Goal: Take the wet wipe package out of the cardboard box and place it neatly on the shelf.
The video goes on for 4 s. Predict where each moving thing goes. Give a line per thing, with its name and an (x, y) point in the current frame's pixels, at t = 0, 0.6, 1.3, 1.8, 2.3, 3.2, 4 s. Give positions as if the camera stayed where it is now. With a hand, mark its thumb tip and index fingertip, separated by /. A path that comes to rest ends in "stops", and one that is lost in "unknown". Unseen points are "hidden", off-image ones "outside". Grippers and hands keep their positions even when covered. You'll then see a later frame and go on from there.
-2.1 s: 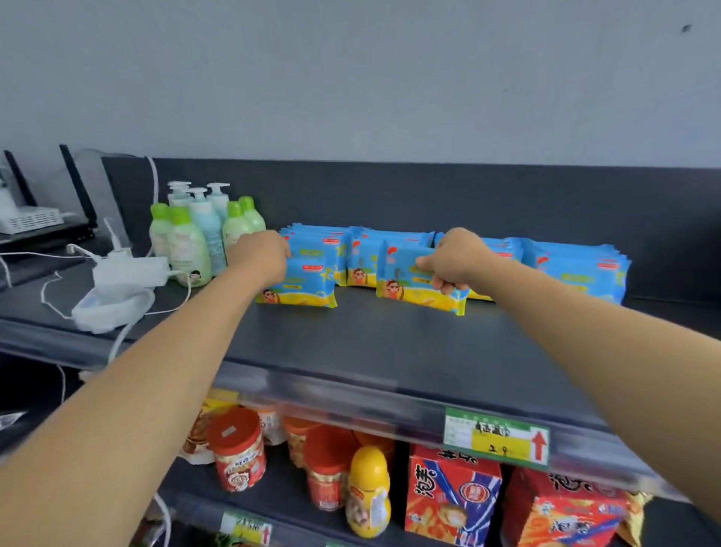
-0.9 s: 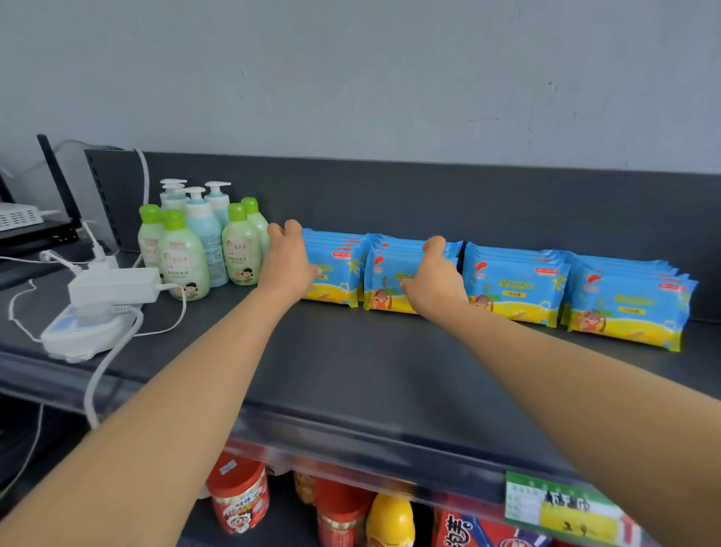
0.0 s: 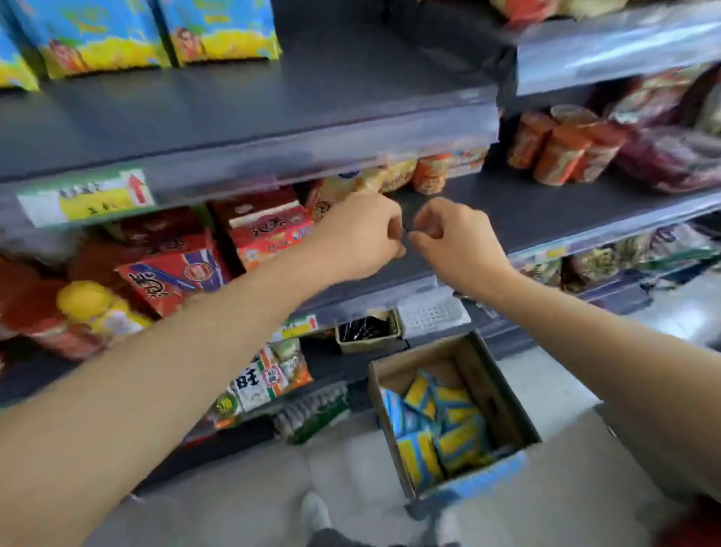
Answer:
blue and yellow wet wipe pack: (419, 459) (419, 459) (429, 457) (430, 436) (446, 387) (173, 46) (79, 20)
blue and yellow wet wipe pack: (460, 443) (460, 443) (464, 441) (477, 407) (500, 370) outside (198, 2)
left hand: (403, 246)/(397, 240) (431, 404)/(432, 409) (423, 414)/(423, 439) (414, 421)/(391, 397) (433, 388)/(429, 392) (117, 89)/(106, 53) (55, 58)/(37, 37)
right hand: (413, 230)/(414, 224) (471, 399)/(468, 400) (463, 411)/(469, 420) (473, 386)/(478, 388) (501, 357)/(499, 358) outside outside

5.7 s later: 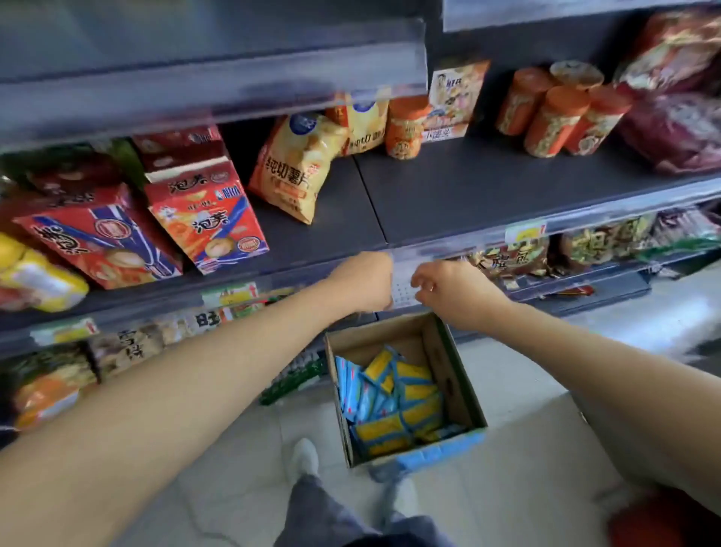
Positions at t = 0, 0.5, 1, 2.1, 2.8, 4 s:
blue and yellow wet wipe pack: (381, 367) (381, 367) (383, 366) (391, 323) (41, 155) outside
blue and yellow wet wipe pack: (412, 376) (412, 376) (412, 373) (445, 325) (201, 87) outside
left hand: (388, 304)/(380, 297) (379, 380)/(373, 386) (377, 375)/(362, 360) (372, 321)/(378, 310) (11, 151)/(16, 110) outside
right hand: (421, 289)/(413, 284) (424, 374)/(422, 372) (414, 390)/(405, 383) (451, 306)/(446, 299) (208, 33)/outside outside

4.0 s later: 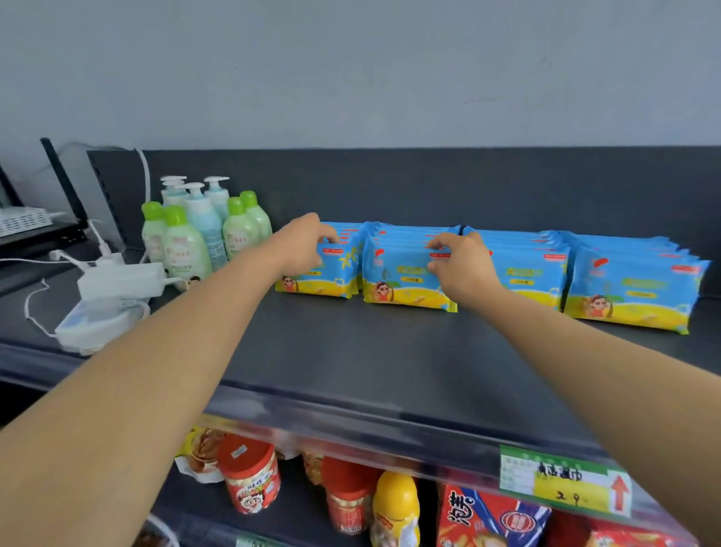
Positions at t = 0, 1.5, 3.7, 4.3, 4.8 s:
blue and yellow wet wipe pack: (408, 274) (393, 272) stops
blue and yellow wet wipe pack: hidden hidden outside outside (623, 341)
left hand: (314, 256)/(334, 241) outside outside outside (570, 317)/(571, 290)
right hand: (435, 259)/(429, 242) outside outside outside outside

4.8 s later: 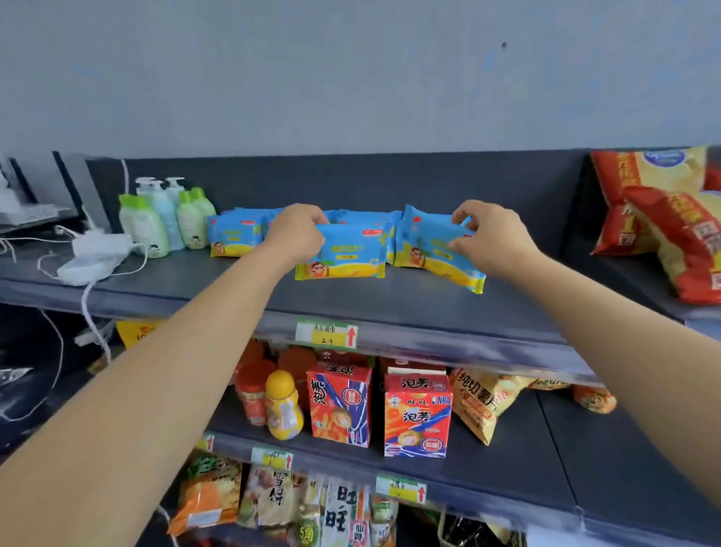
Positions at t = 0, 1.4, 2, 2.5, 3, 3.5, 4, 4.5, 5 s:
blue and yellow wet wipe pack: (344, 250) (370, 240) (363, 245) stops
blue and yellow wet wipe pack: hidden hidden outside outside outside outside outside (515, 541) (403, 333)
blue and yellow wet wipe pack: hidden hidden outside outside outside outside outside (597, 540) (524, 320)
left hand: (312, 237)/(326, 227) (355, 229)/(354, 213) (579, 519)/(582, 510) outside outside outside outside (514, 502)/(505, 490) (399, 312)/(401, 304)
right hand: (457, 239)/(452, 221) (444, 236)/(442, 217) (642, 510)/(609, 506) outside outside outside outside (623, 510)/(619, 500) (530, 293)/(542, 296)

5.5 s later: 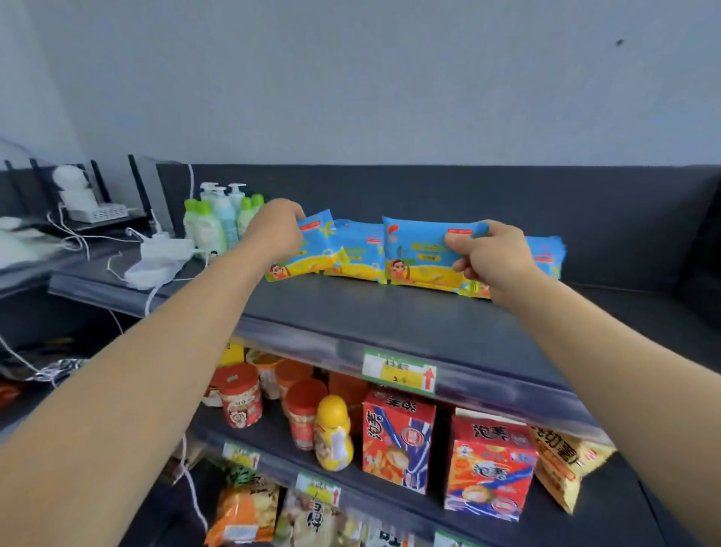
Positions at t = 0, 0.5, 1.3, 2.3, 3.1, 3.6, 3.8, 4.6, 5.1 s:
blue and yellow wet wipe pack: (306, 246) (288, 256) (295, 248) hidden hidden hidden hidden (291, 251) (291, 251)
blue and yellow wet wipe pack: (434, 256) (356, 258) (350, 255) hidden hidden hidden hidden (349, 253) (349, 253)
blue and yellow wet wipe pack: outside outside outside outside outside outside outside outside (461, 343)
blue and yellow wet wipe pack: outside outside outside outside outside outside outside outside (615, 345)
left hand: (290, 234)/(301, 225) (278, 244)/(292, 234) (292, 243)/(292, 218) outside outside outside outside outside (438, 293)/(445, 289)
right hand: (445, 235)/(455, 236) (365, 244)/(370, 243) (374, 258)/(392, 230) outside outside outside outside outside (618, 330)/(596, 292)

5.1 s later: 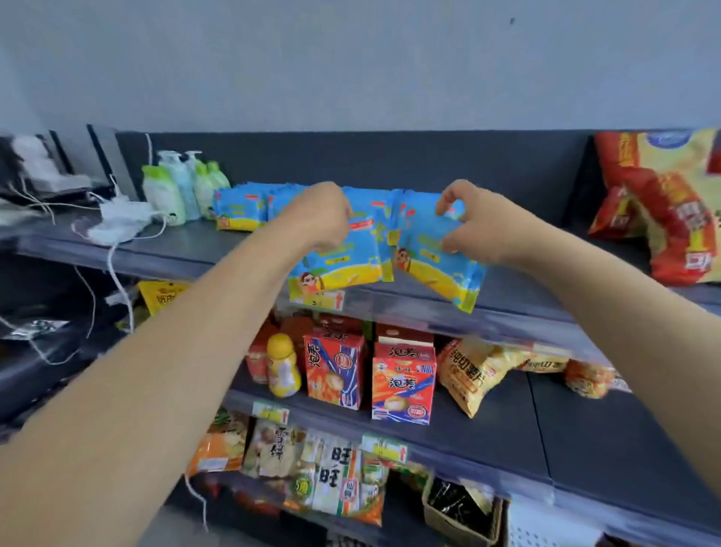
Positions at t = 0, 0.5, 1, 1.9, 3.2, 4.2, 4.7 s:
blue and yellow wet wipe pack: (340, 257) (338, 218) (357, 217) (361, 238) hidden hidden hidden
blue and yellow wet wipe pack: (439, 250) (413, 224) (418, 223) (426, 244) hidden hidden hidden
blue and yellow wet wipe pack: outside outside outside outside outside (496, 530) (442, 338)
blue and yellow wet wipe pack: outside outside outside outside outside outside (512, 382)
left hand: (325, 221)/(339, 222) (327, 201)/(348, 208) (346, 203)/(363, 198) (456, 364)/(465, 361) outside (485, 521)/(482, 515) (433, 323)/(433, 310)
right hand: (445, 241)/(435, 216) (427, 215)/(420, 202) (434, 214)/(431, 201) (496, 356)/(485, 345) outside outside (525, 364)/(499, 316)

